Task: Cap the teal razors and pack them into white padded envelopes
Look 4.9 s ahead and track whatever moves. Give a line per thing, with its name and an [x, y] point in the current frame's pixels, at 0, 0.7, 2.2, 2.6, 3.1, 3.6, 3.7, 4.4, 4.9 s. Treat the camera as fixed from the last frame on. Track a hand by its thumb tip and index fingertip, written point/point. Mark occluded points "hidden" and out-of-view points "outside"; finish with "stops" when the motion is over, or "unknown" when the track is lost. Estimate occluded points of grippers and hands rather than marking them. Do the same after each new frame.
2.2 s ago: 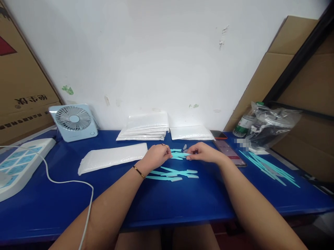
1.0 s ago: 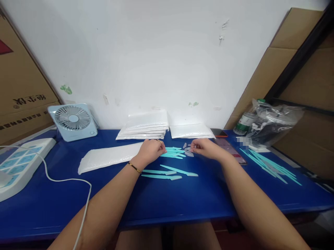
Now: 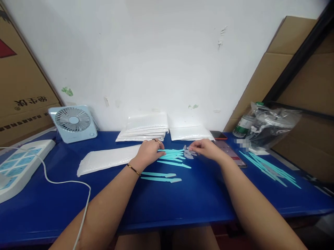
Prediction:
teal razor: [161, 179] [161, 179] [171, 145] [172, 146] [178, 141] [172, 146] stops
teal razor: [159, 174] [171, 150] hidden hidden hidden hidden hidden hidden hidden
teal razor: hidden hidden hidden hidden hidden hidden hidden [172, 157] [172, 149]
left hand: [166, 154]/[163, 151] [169, 158]/[166, 159] [168, 145]/[167, 153] [168, 145]/[168, 153] [178, 160]/[173, 146] [174, 157]/[172, 152] [169, 154]/[167, 153] [164, 158]/[164, 160] [165, 151]/[163, 153]
right hand: [189, 151]/[190, 151] [183, 155]/[184, 158] [188, 141]/[188, 142] [182, 146]/[183, 146] [189, 137]/[189, 138] [185, 146]/[188, 146] [186, 149]/[188, 148] [187, 150]/[184, 151] [188, 148]/[187, 146]

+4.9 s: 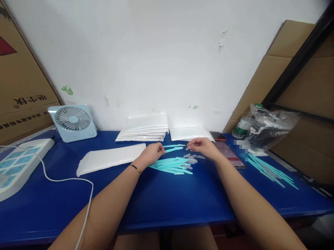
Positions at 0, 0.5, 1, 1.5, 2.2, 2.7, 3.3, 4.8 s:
teal razor: hidden hidden hidden hidden [175, 158] [174, 149] [174, 148] hidden
left hand: [166, 152]/[163, 154] [165, 151]/[163, 153] [166, 149]/[164, 151] [167, 150]/[166, 151] [170, 158]/[167, 160] [169, 151]/[166, 153] [169, 149]/[167, 148] [179, 170]/[175, 163]
right hand: [188, 148]/[187, 146] [189, 142]/[189, 144] [187, 142]/[187, 144] [183, 144]/[185, 148] [194, 151]/[193, 149] [192, 139]/[191, 137] [182, 145]/[182, 145] [197, 147]/[196, 146]

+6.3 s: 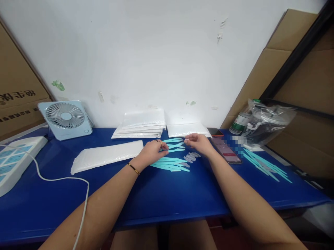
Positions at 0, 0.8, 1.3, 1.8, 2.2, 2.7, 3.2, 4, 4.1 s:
teal razor: hidden hidden hidden hidden [174, 161] [172, 154] [173, 147] hidden hidden
left hand: [168, 152]/[168, 150] [167, 148]/[164, 152] [166, 145]/[164, 150] [168, 147]/[167, 146] [169, 159]/[167, 161] [168, 155]/[165, 157] [168, 148]/[166, 150] [168, 160]/[167, 160] [167, 159]/[166, 160]
right hand: [186, 142]/[186, 140] [189, 140]/[188, 137] [187, 143]/[185, 138] [180, 149]/[177, 140] [193, 155]/[193, 153] [186, 145]/[188, 143] [182, 143]/[183, 143] [189, 153]/[191, 153] [191, 158]/[192, 157]

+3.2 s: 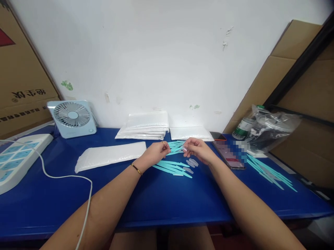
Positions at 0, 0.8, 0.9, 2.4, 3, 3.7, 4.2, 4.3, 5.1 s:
teal razor: hidden [177, 164] [177, 164] [176, 148] [174, 146] hidden hidden hidden hidden
teal razor: hidden hidden hidden hidden hidden [174, 163] [174, 153] [174, 153] [176, 150]
left hand: [171, 151]/[169, 153] [170, 162]/[169, 163] [170, 162]/[168, 163] [171, 149]/[168, 150] [169, 148]/[166, 149] [169, 161]/[166, 162] [167, 154]/[164, 155] stops
right hand: [185, 146]/[186, 146] [192, 157]/[194, 157] [194, 161]/[195, 160] [187, 144]/[189, 145] [191, 140]/[193, 143] [193, 164]/[192, 162] [192, 158]/[189, 156] [191, 160]/[189, 156] [187, 153]/[187, 150]

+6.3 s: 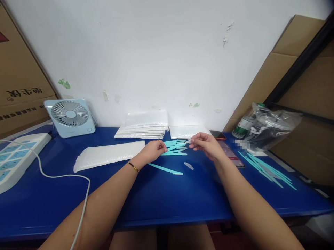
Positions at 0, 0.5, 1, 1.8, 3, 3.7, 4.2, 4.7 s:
bunch of capped teal razors: [175, 147] [175, 147] [175, 147] [175, 147] [178, 153] [190, 165] [194, 169] [195, 163]
teal razor: [166, 169] [166, 169] [170, 171] [175, 148] hidden hidden hidden hidden
clear razor cap: [188, 166] [188, 166] [187, 164] [187, 146] hidden hidden hidden hidden
left hand: [168, 150]/[165, 152] [168, 150]/[165, 151] [167, 172]/[167, 168] [168, 154]/[168, 156] [172, 156]/[171, 152] unknown
right hand: [191, 140]/[192, 140] [186, 142]/[188, 142] [189, 167]/[190, 164] [187, 146]/[191, 145] [176, 159]/[175, 148] [173, 139]/[172, 142] [194, 174]/[184, 153] [199, 170]/[201, 169]

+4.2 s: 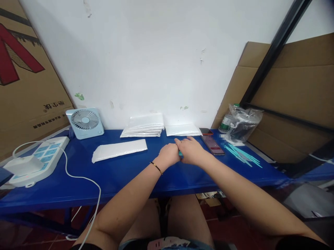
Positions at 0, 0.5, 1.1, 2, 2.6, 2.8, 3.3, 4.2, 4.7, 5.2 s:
white padded envelope: [120, 149] [119, 150] [159, 173] [158, 148] [156, 146] [155, 146] [165, 138] [166, 172] [165, 174] [165, 169]
bunch of capped teal razors: [181, 153] [183, 150] [191, 150] [204, 147] [185, 144] [183, 147] [175, 134] [172, 191] hidden hidden
left hand: [177, 156]/[177, 153] [139, 151]/[144, 144] [150, 167]/[150, 169] [163, 146]/[166, 138] [163, 157]/[162, 138] [163, 154]/[163, 140] [168, 145]/[168, 134] [153, 178]/[163, 169] [159, 204]/[163, 205] [158, 192]/[159, 191]
right hand: [182, 158]/[175, 144] [187, 156]/[189, 156] [195, 154]/[196, 153] [209, 153]/[209, 153] [191, 148]/[192, 147] [192, 150]/[190, 148] [180, 137]/[168, 129] [183, 187]/[183, 191] [176, 194]/[178, 194] [179, 186]/[181, 190]

